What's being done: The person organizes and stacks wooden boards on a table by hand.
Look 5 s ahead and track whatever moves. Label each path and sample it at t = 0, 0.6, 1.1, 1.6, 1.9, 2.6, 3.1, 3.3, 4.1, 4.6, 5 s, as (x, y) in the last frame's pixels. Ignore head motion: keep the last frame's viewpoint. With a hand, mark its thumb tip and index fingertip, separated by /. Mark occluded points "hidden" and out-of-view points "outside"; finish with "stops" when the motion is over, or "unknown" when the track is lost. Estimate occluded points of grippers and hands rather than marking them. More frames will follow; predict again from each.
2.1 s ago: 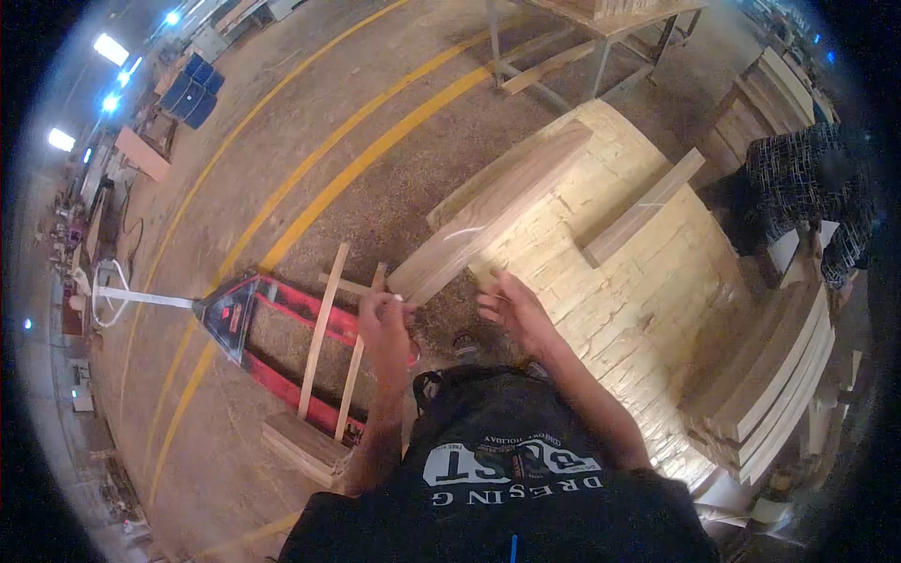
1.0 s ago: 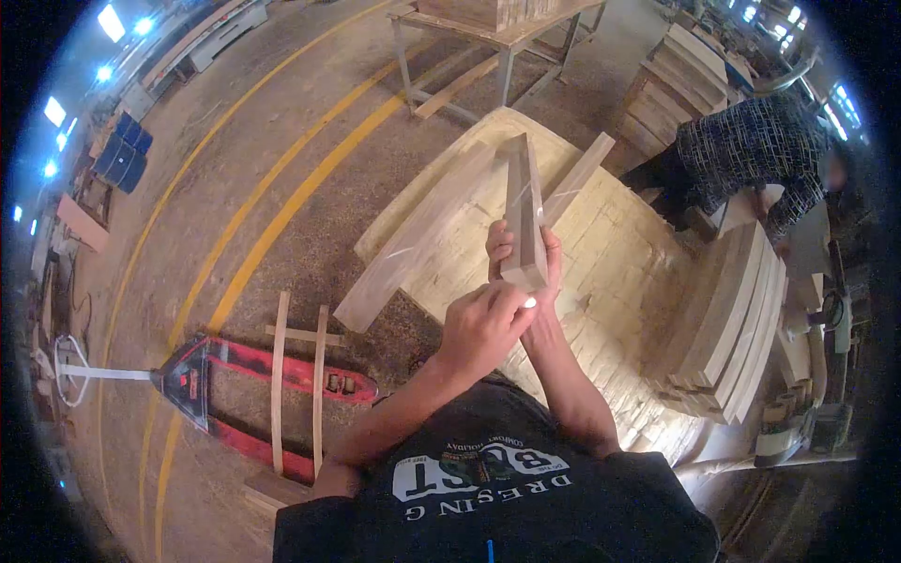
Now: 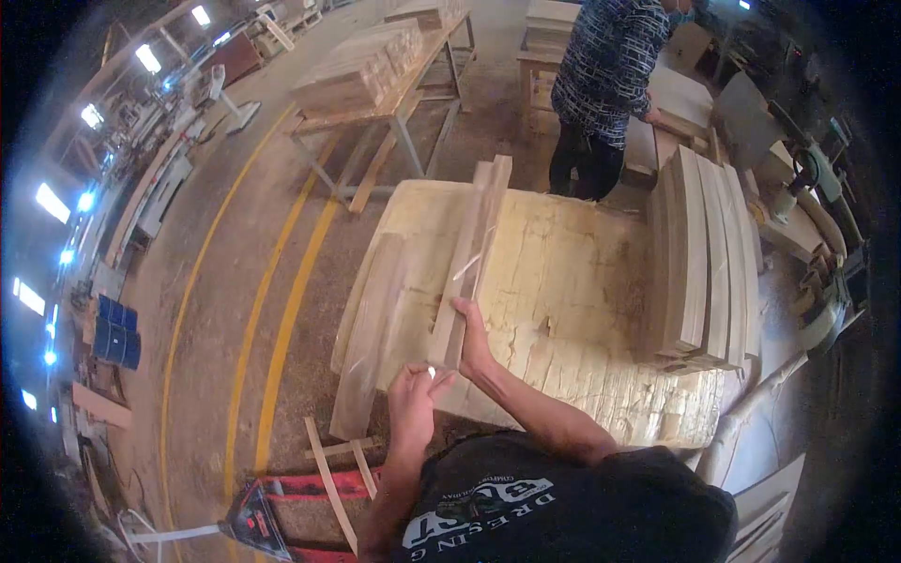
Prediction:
white chalk piece: (431, 372) (391, 396) (406, 427) (407, 366) (321, 362) (347, 432) (348, 454) (360, 416) (405, 409) (453, 269) (475, 323)
curved wooden board: (466, 260) (483, 231) stops
curved wooden board: (370, 331) (370, 331) (392, 310) (404, 290) (443, 250) (499, 241) (482, 263) (482, 263) (482, 263) hidden hidden
curved wooden board: hidden hidden (312, 390) (312, 390) (312, 390) (364, 348) (360, 340) (356, 331) (513, 230) (500, 225) (501, 229)
left hand: (427, 372)/(433, 369) (397, 396)/(397, 395) (395, 430)/(397, 431) (403, 367)/(393, 365) (318, 364)/(310, 371) (344, 433)/(347, 429) (342, 444)/(346, 438) (361, 419)/(349, 420) (402, 410)/(399, 415) (448, 270)/(452, 270) (497, 390)/(494, 390)
right hand: (457, 300)/(442, 297) (476, 321)/(481, 310) (372, 357)/(383, 348) (396, 304)/(390, 312) (442, 287)/(445, 280) (498, 271)/(519, 252) (373, 335)/(349, 343) (359, 325)/(348, 332) (498, 273)/(520, 247) (499, 247)/(492, 245) (557, 323)/(550, 317)

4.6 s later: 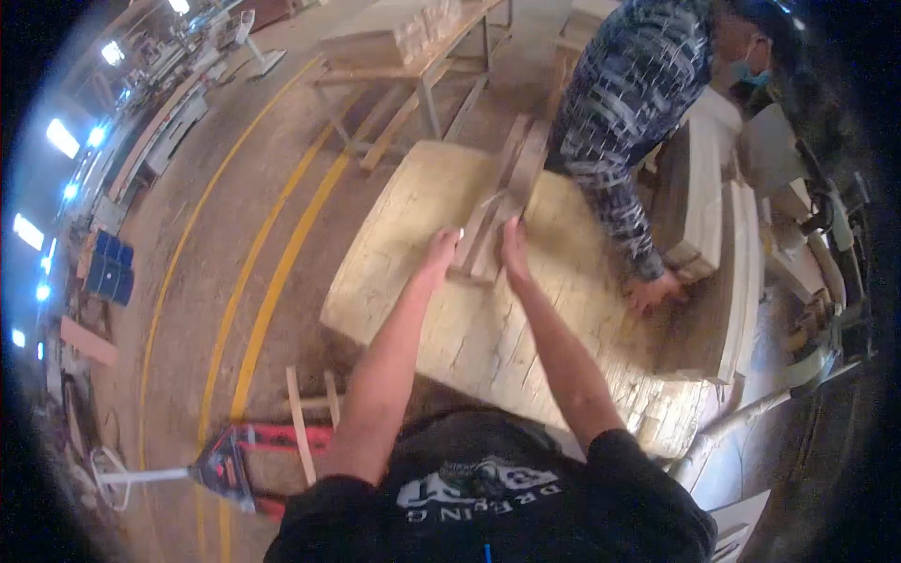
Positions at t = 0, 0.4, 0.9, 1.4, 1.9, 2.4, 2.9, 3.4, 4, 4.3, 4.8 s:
white chalk piece: (460, 234) (474, 291) (491, 368) hidden hidden hidden hidden hidden hidden hidden hidden
left hand: (455, 234)/(459, 235) (486, 362)/(483, 362) (493, 376)/(488, 367) (368, 529)/(365, 527) (447, 554)/(451, 555) outside outside outside outside/(393, 560) outside/(399, 561) outside
right hand: (510, 219)/(503, 217) (556, 304)/(549, 298) (549, 328)/(548, 318) (403, 458)/(405, 447) (359, 422)/(364, 416) (261, 526)/(263, 522) (292, 518)/(291, 512) (283, 537)/(283, 533) (310, 558)/(315, 552) (310, 554)/(314, 548) (304, 545)/(309, 539)

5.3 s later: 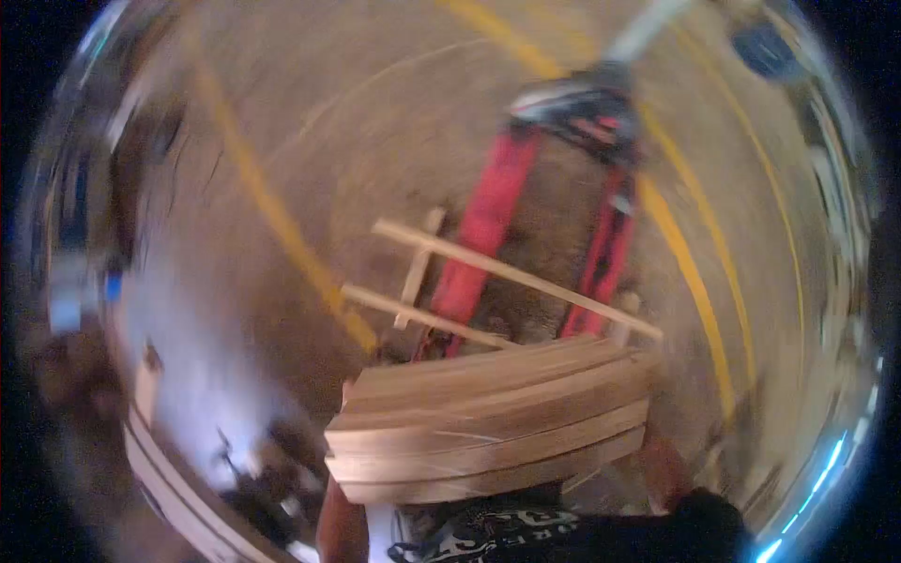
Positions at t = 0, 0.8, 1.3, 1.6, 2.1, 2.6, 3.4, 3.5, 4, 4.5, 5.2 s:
bundle of wooden boards: (493, 419) outside outside (652, 556) (656, 551) outside stops
left hand: (343, 392)/(349, 382) (570, 560)/(571, 546) outside outside outside/(620, 558) outside outside outside outside outside outside
right hand: (607, 382)/(600, 380) outside outside outside outside outside outside outside outside outside outside

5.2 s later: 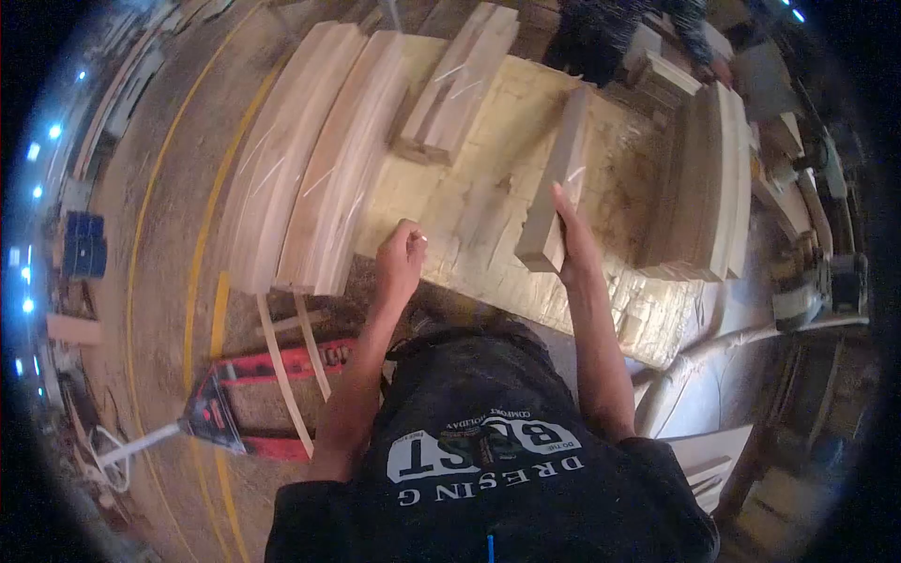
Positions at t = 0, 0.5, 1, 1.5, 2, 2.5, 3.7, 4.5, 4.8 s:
white chalk piece: (422, 239) (411, 240) (398, 241) (311, 335) (356, 324) (312, 296) (371, 147) (443, 119) (459, 164)
curved wooden board: (558, 180) (562, 153) (520, 98) (468, 61) (468, 61) (468, 61) (468, 61) (498, 57) (492, 63)
curved wooden board: (342, 166) (342, 166) (342, 166) (342, 166) (346, 155) (355, 120) (432, 55) (469, 65) (475, 74)
left hand: (427, 241)/(422, 236) (549, 240)/(542, 238) (398, 243)/(390, 246) (314, 338)/(311, 334) (353, 325)/(348, 322) (313, 298)/(303, 294) (363, 143)/(367, 144) (443, 117)/(451, 122) (451, 162)/(457, 167)
right hand: (559, 189)/(549, 185) (562, 145)/(545, 150) (502, 118)/(514, 107) (431, 111)/(468, 89) (323, 203)/(350, 193) (345, 133)/(330, 141) (422, 70)/(407, 74) (517, 121)/(492, 122) (550, 156)/(532, 154)

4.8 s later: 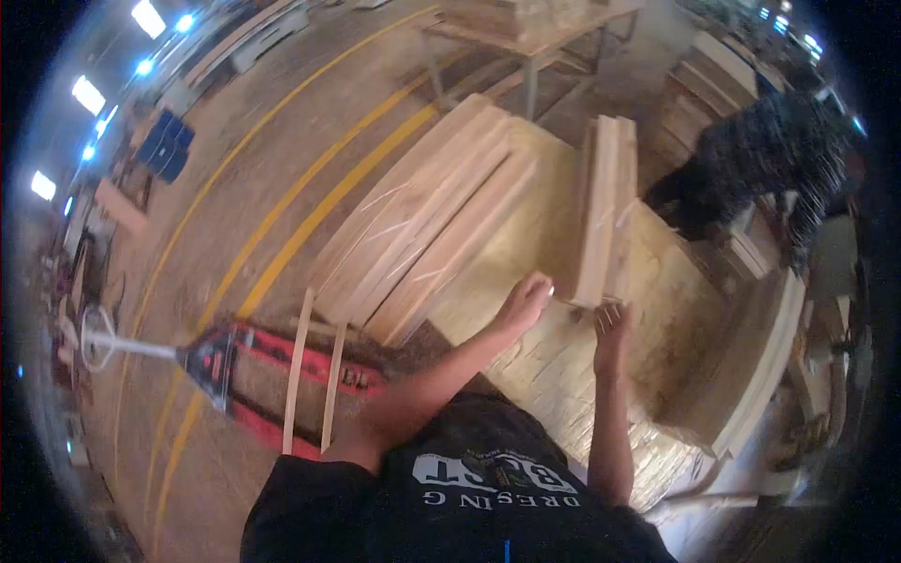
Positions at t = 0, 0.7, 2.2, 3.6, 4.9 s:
white chalk piece: (550, 290) (470, 376) (412, 356) (441, 334) (443, 394)
curved wooden board: (455, 246) (518, 232) (622, 210) hidden hidden
curved wooden board: hidden (438, 271) (451, 258) (636, 187) (641, 199)
curved wooden board: hidden hidden hidden (463, 254) (475, 269)
left hand: (545, 286)/(547, 292) (466, 373)/(464, 372) (406, 355)/(408, 353) (440, 336)/(432, 334) (438, 388)/(433, 384)
right hand: (625, 307)/(610, 297) (519, 272)/(499, 261) (496, 296)/(512, 266) (629, 241)/(654, 207) (455, 278)/(445, 286)

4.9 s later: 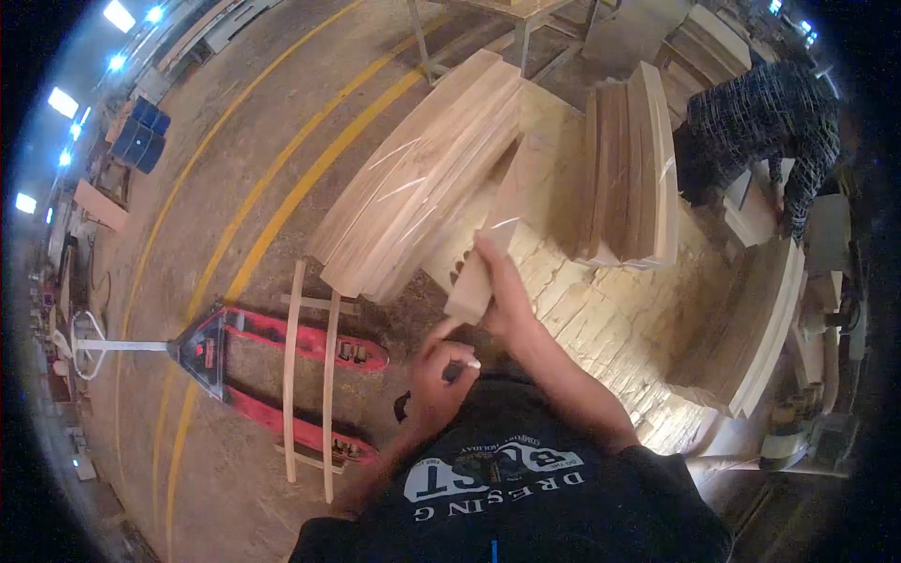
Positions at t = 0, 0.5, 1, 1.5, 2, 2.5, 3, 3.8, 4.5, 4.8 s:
white chalk piece: (473, 365) (498, 298) (539, 333) (612, 246) (583, 295) (440, 340) (503, 317) (563, 308) (557, 174) hidden
curved wooden board: (655, 162) (655, 162) (655, 162) (655, 162) (655, 162) (655, 162) (655, 162) (655, 162) (653, 169) (650, 180)
curved wooden board: (496, 228) (532, 221) (607, 194) (644, 163) (618, 164) (618, 164) (618, 164) hidden hidden hidden
curved wooden board: (420, 183) (420, 183) (420, 183) (420, 183) (420, 183) (450, 171) (557, 213) (616, 180) (613, 157) (604, 167)
left hand: (466, 358)/(462, 355) (496, 308)/(489, 312) (536, 325)/(537, 324) (609, 238)/(612, 237) (569, 295)/(572, 288) (422, 333)/(419, 334) (503, 320)/(499, 315) (560, 299)/(559, 297) (555, 170)/(555, 179) (588, 189)/(590, 197)
right hand: (479, 238)/(464, 248) (552, 234)/(512, 228) (629, 233)/(589, 227) (678, 190)/(651, 167) (521, 287)/(491, 281) (444, 210)/(436, 213) (576, 217)/(547, 223) (641, 222)/(591, 221) (648, 233)/(635, 227) (626, 229)/(612, 220)

